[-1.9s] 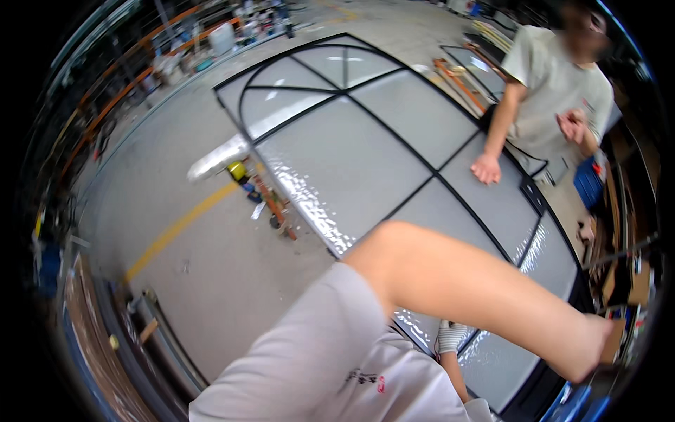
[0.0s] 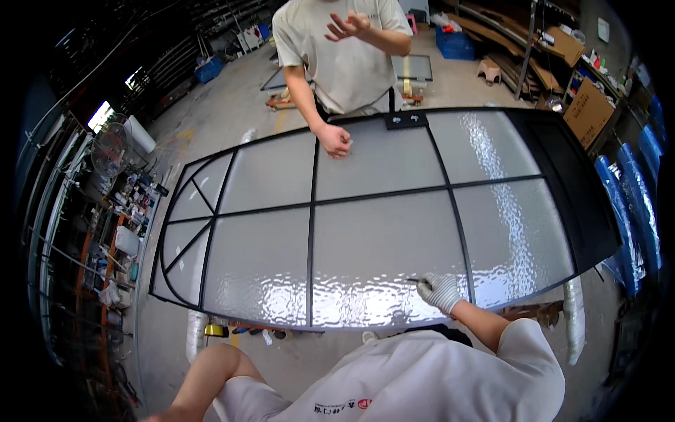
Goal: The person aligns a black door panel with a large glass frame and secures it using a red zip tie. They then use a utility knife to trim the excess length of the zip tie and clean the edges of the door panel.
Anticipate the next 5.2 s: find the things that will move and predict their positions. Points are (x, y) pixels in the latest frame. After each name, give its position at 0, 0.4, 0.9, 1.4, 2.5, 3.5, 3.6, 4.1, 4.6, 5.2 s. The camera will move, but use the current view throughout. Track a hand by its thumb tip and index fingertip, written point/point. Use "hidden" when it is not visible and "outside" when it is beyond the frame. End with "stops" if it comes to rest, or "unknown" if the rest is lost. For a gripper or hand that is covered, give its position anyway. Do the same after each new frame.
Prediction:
flat metal blade tool with a red ribbon: (419, 281) (422, 278) (423, 276) (426, 274) (421, 261) (415, 252) (417, 251) (423, 258) stops
left hand: outside (272, 322)/(269, 317) (310, 327)/(301, 316) (331, 309)/(321, 295) (327, 311)/(320, 300) stops
right hand: (420, 285)/(422, 283) (421, 287)/(423, 276) (425, 280)/(428, 276) (427, 279)/(426, 269) (432, 267)/(430, 253) (421, 257)/(424, 254) (423, 256)/(425, 254) (429, 263)/(431, 260) stops

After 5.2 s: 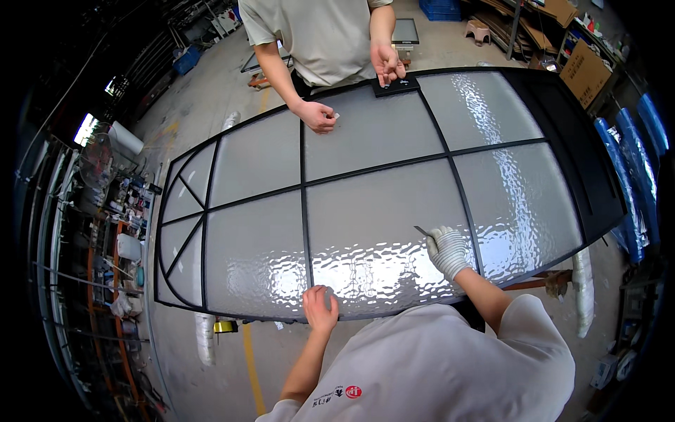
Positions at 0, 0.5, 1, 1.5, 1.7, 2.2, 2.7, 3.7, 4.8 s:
flat metal blade tool with a red ribbon: (424, 233) (425, 233) (425, 233) (425, 233) (424, 233) (424, 233) (425, 233) (392, 263) (455, 280)
left hand: (332, 297)/(326, 289) (333, 297)/(327, 288) (334, 297)/(324, 280) (334, 296)/(325, 281) (334, 296)/(326, 283) (335, 296)/(327, 284) (333, 294)/(320, 283) (335, 295)/(324, 284) (427, 284)/(422, 290)
right hand: (430, 239)/(433, 236) (431, 239)/(432, 236) (431, 239)/(432, 236) (430, 239)/(432, 236) (430, 238)/(432, 236) (430, 238)/(434, 237) (430, 238)/(435, 237) (401, 264)/(403, 270) (461, 287)/(461, 289)

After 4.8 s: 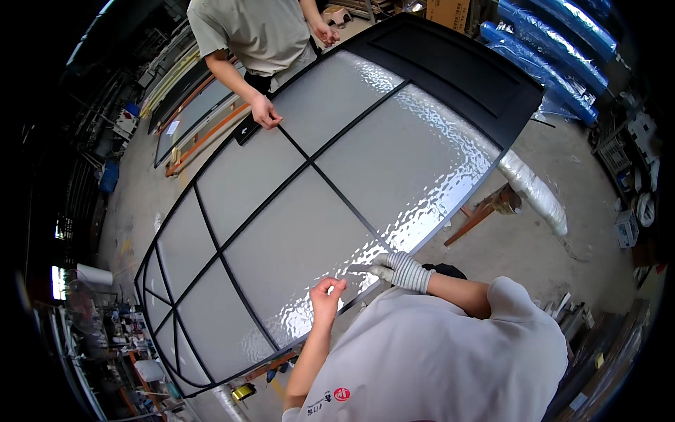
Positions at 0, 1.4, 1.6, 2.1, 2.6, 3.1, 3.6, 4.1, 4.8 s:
flat metal blade tool with a red ribbon: (364, 268) (413, 201) (422, 176) (406, 103) (386, 106) (403, 101) (400, 101) (408, 95) (405, 93)
left hand: (344, 283)/(344, 290) (339, 234)/(328, 223) (338, 214)/(321, 199) (322, 195)/(303, 189) unknown
right hand: (372, 271)/(377, 272) (419, 204)/(421, 205) (423, 179)/(420, 177) (402, 114)/(410, 106) (386, 106)/(402, 101) (397, 98)/(410, 93) (401, 89)/(399, 93) (411, 86)/(407, 86) (406, 82)/(404, 83)

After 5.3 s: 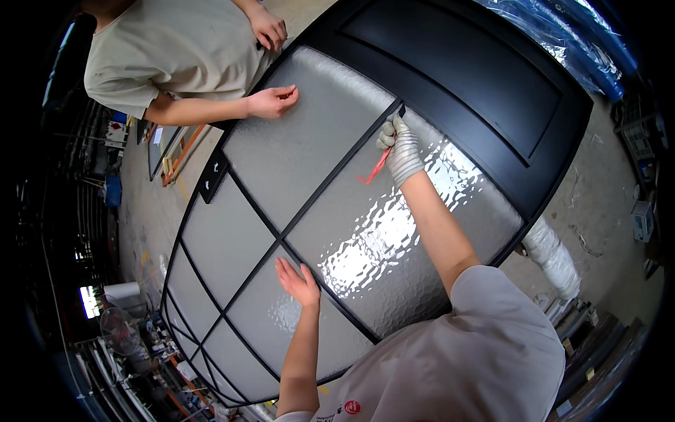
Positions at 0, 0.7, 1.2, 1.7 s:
right hand: (394, 112)/(388, 117) (396, 115)/(389, 119) (396, 98)/(390, 102) (395, 112)/(388, 119)

